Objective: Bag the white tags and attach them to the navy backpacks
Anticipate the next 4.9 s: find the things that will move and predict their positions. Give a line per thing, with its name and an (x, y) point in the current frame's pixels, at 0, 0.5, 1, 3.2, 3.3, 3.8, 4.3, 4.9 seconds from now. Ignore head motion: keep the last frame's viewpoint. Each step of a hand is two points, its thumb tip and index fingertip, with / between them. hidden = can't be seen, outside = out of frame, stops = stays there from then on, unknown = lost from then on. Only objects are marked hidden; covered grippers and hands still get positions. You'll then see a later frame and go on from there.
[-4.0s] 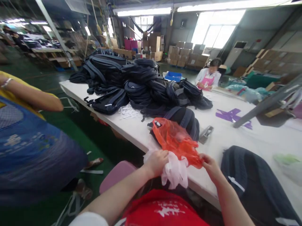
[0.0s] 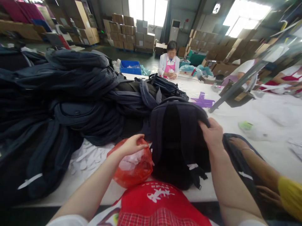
navy backpack: (179, 138) (184, 141) (177, 145) (183, 138) (182, 137) (187, 138) (203, 134) (189, 141)
left hand: (145, 147)/(145, 136) (158, 149)/(161, 148) (184, 176)/(180, 165) (174, 161)/(176, 149) (164, 147)/(166, 141) (175, 147)/(177, 142) (197, 128)/(197, 128) (196, 128)/(194, 130)

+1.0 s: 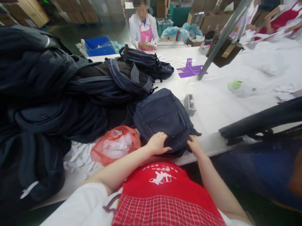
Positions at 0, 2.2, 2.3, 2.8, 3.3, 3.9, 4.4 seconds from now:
navy backpack: (163, 122) (166, 113) (167, 112) (172, 112) (181, 104) (170, 114) (167, 115)
left hand: (170, 149)/(166, 140) (156, 139)/(156, 126) (145, 128)/(147, 121) (158, 125)/(160, 120) (175, 99)/(175, 99) (174, 100)/(174, 102) (171, 106)/(170, 107)

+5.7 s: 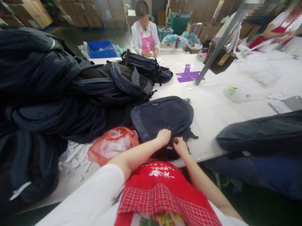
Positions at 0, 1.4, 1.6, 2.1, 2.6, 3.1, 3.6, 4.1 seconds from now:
navy backpack: (163, 119) (159, 119) (159, 119) (160, 121) (157, 121) (158, 122) (166, 120) (172, 120)
left hand: (170, 137)/(170, 135) (170, 130)/(166, 121) (170, 130)/(169, 124) (148, 111)/(152, 113) (149, 115)/(154, 115) (156, 118)/(157, 118) (173, 132)/(174, 124) (176, 131)/(174, 128)
right hand: (174, 143)/(173, 141) (185, 107)/(185, 107) (186, 109)/(184, 108) (166, 132)/(169, 134) (165, 125)/(162, 126) (163, 131)/(161, 128) (165, 140)/(163, 135) (175, 142)/(173, 134)

